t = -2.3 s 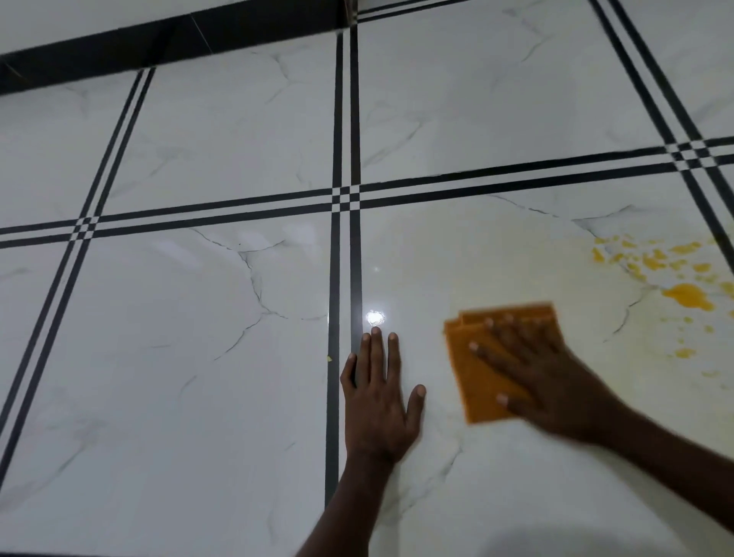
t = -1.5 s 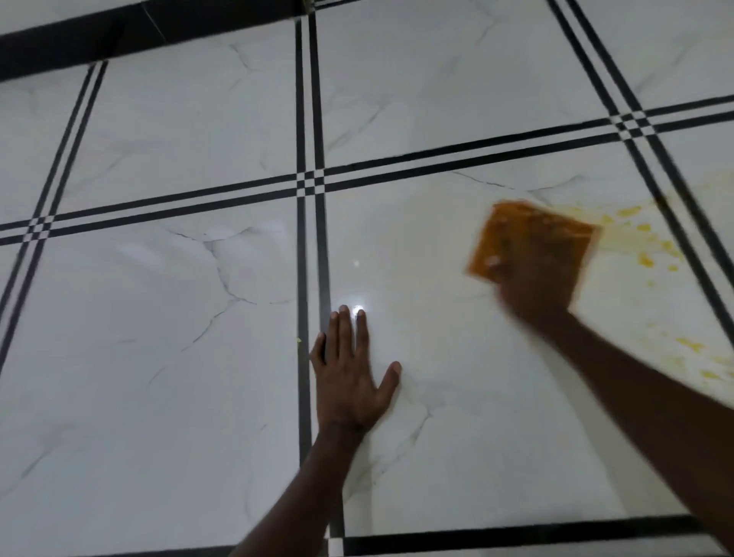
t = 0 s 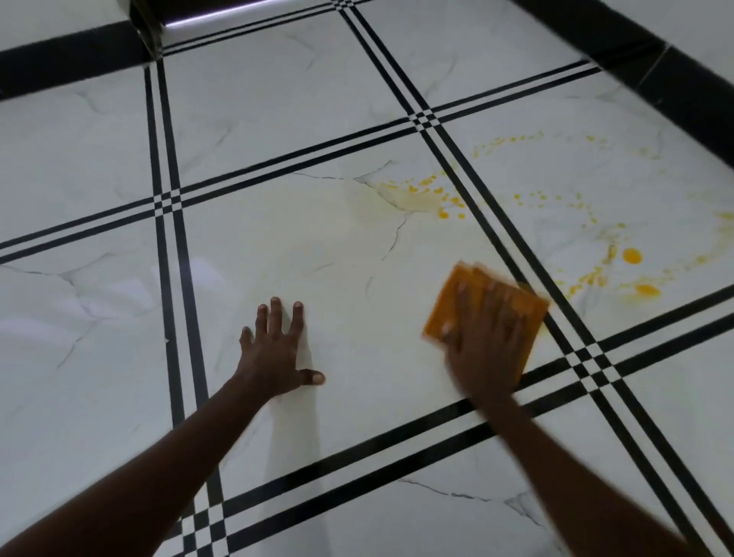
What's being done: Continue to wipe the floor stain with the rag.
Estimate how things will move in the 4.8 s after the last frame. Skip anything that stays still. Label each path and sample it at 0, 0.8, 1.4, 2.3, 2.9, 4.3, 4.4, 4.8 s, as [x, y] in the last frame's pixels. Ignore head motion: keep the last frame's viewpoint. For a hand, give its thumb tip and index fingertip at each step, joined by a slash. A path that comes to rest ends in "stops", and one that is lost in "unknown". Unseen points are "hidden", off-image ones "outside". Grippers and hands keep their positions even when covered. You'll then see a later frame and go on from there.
orange rag: [486, 318] [485, 384] [531, 385] [454, 303] [496, 259] [399, 174] [441, 176] [407, 188]
left hand: [326, 376]/[296, 301] [344, 397]/[325, 302] [373, 399]/[372, 297] [364, 394]/[374, 295] [357, 314]/[346, 265] [336, 315]/[316, 232] stops
right hand: [452, 316]/[474, 279] [455, 401]/[459, 354] [498, 395]/[510, 351] [441, 337]/[424, 285] [467, 277]/[475, 250] [382, 181]/[390, 164] [419, 183]/[432, 161] [390, 200]/[397, 176]

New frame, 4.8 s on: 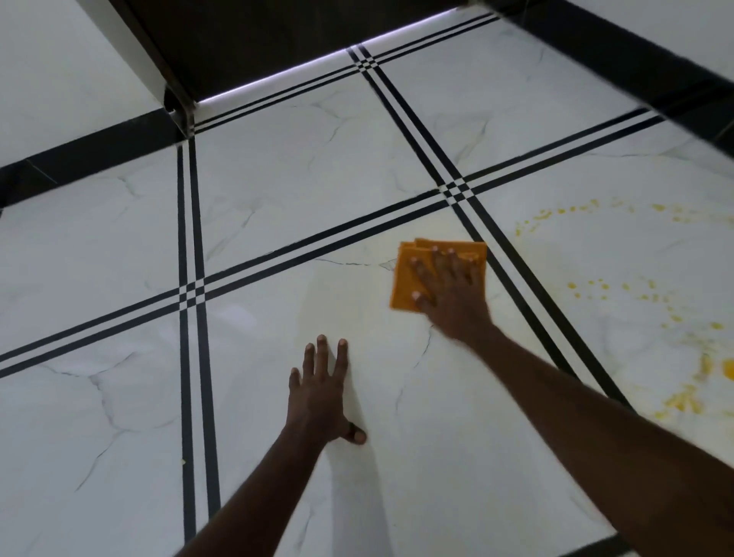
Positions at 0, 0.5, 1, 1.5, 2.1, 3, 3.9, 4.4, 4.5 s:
orange rag: [439, 277] [471, 307] [530, 345] [484, 353] [485, 355] [582, 420] outside [663, 364] [733, 408]
left hand: [361, 434]/[339, 337] [362, 436]/[338, 337] [410, 473]/[392, 366] [419, 483]/[403, 380] [416, 478]/[403, 379] [502, 444]/[473, 363] [512, 475]/[495, 362] [539, 386]/[529, 302] [537, 372]/[530, 277]
right hand: [421, 293]/[427, 261] [450, 325]/[459, 290] [505, 358]/[513, 319] [498, 351]/[508, 323] [509, 338]/[527, 336] [545, 437]/[562, 385] outside [621, 377]/[643, 335] [686, 411]/[718, 373]

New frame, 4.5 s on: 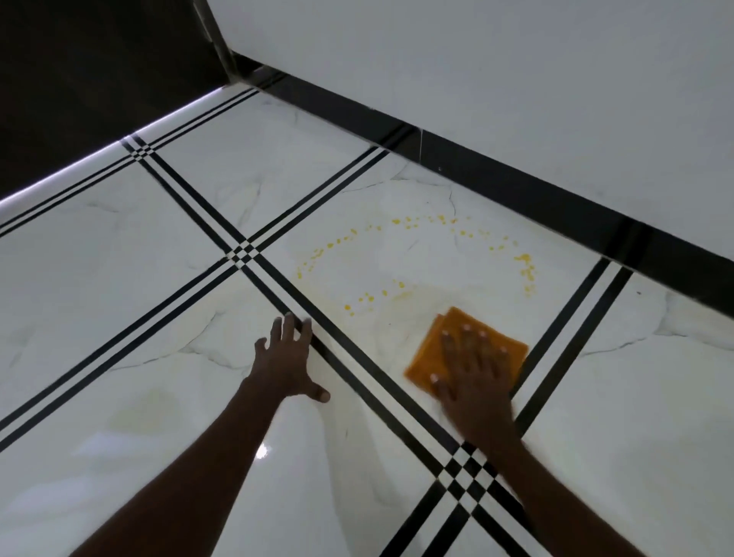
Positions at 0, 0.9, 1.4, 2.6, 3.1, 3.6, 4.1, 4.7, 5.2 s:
orange rag: [466, 361] [441, 216] [450, 242] [439, 288] [519, 313] [390, 316] [274, 332] [339, 351] [305, 361]
left hand: [329, 397]/[305, 315] [316, 368]/[292, 293] [314, 369]/[288, 294] [306, 423]/[274, 333] [302, 418]/[270, 335] [244, 442]/[210, 353] [242, 438]/[208, 349] [241, 433]/[208, 347] [242, 437]/[205, 355]
right hand: [439, 377]/[453, 337] [409, 224]/[427, 208] [415, 247]/[437, 226] [407, 297]/[428, 271] [479, 313]/[509, 286] [362, 337]/[373, 303] [250, 358]/[250, 317] [315, 377]/[320, 333] [277, 390]/[281, 344]

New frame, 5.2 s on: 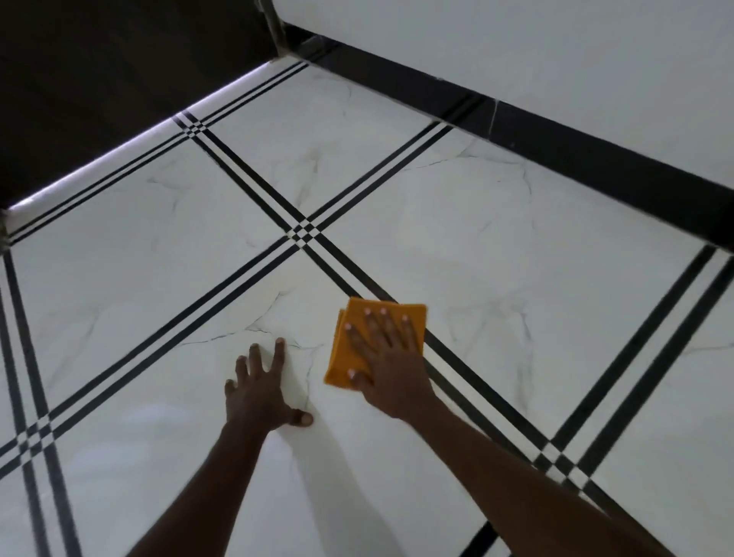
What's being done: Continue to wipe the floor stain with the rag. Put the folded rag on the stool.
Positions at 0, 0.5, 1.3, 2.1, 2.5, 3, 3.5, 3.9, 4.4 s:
orange rag: [376, 345] [447, 327] [508, 349] outside hidden hidden hidden hidden hidden
left hand: [313, 419]/[274, 335] [394, 426]/[350, 346] [357, 420]/[331, 359] outside unknown
right hand: [349, 373]/[351, 326] [421, 347]/[431, 306] [476, 374]/[475, 340] outside unknown

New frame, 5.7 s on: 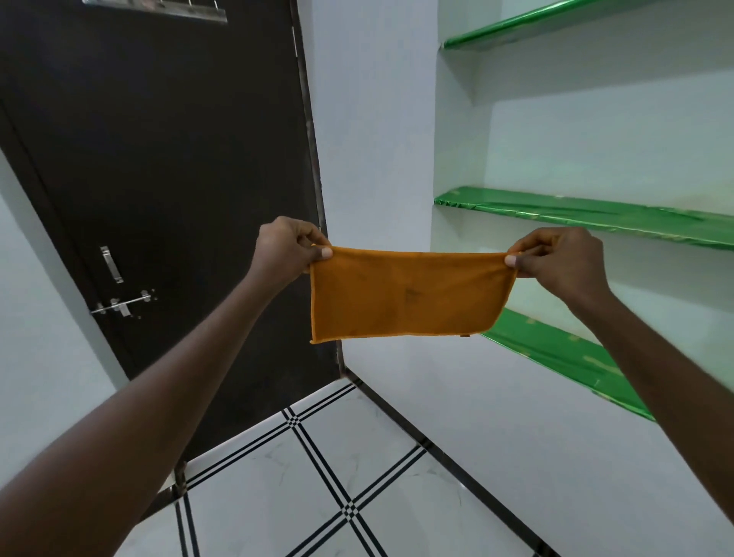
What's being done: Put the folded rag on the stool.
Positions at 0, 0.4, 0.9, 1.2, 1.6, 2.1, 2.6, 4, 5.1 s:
orange rag: [411, 294] [433, 260] [453, 288] [457, 323] [478, 315] [447, 323] [547, 463] hidden hidden
left hand: [328, 246]/[322, 243] [340, 210]/[337, 219] [365, 237]/[359, 257] [425, 269]/[421, 280] [477, 268]/[471, 266] [418, 273]/[410, 274] [451, 406]/[455, 415] unknown
right hand: [508, 261]/[514, 252] [535, 225]/[541, 221] [543, 242]/[541, 246] [494, 277]/[491, 283] [522, 253]/[496, 279] [496, 285]/[457, 303] [564, 432]/[557, 431] unknown

